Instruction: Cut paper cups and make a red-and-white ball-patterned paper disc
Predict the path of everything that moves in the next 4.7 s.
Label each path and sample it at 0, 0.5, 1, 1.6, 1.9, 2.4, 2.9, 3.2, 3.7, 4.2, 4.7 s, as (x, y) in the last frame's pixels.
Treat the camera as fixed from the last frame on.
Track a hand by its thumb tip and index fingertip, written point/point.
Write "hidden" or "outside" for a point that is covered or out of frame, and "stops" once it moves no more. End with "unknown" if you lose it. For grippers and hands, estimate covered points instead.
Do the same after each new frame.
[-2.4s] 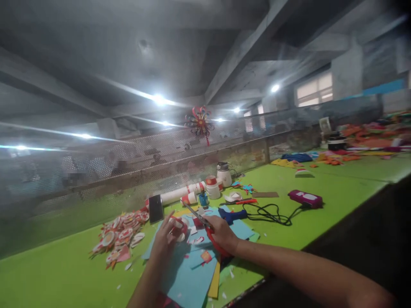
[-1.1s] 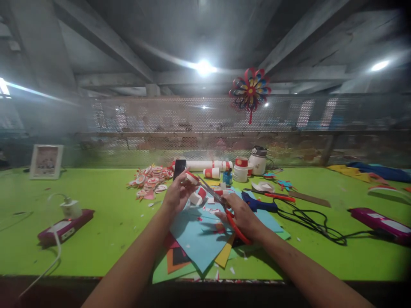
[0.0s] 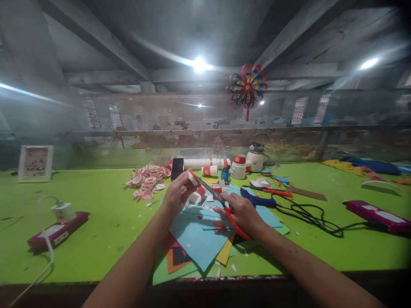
left hand: (190, 174)/(194, 171) (190, 175)/(195, 172) (190, 175)/(196, 173) (193, 177)/(193, 171) (193, 177)/(194, 172) (194, 176)/(196, 173) (194, 177)/(196, 174) (193, 177)/(193, 171) (196, 178)/(195, 172) stops
right hand: (216, 209)/(219, 198) (219, 207)/(219, 199) (225, 211)/(218, 203) (228, 208)/(219, 201) (230, 208)/(220, 199) (229, 208)/(219, 201) stops

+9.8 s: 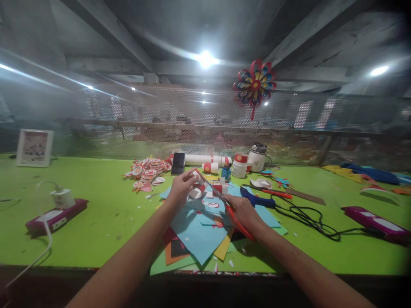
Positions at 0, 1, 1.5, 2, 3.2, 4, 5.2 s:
right hand: (229, 207)/(218, 204) (227, 207)/(216, 201) (227, 208)/(217, 202) (224, 209)/(215, 201) (225, 211)/(218, 204) stops

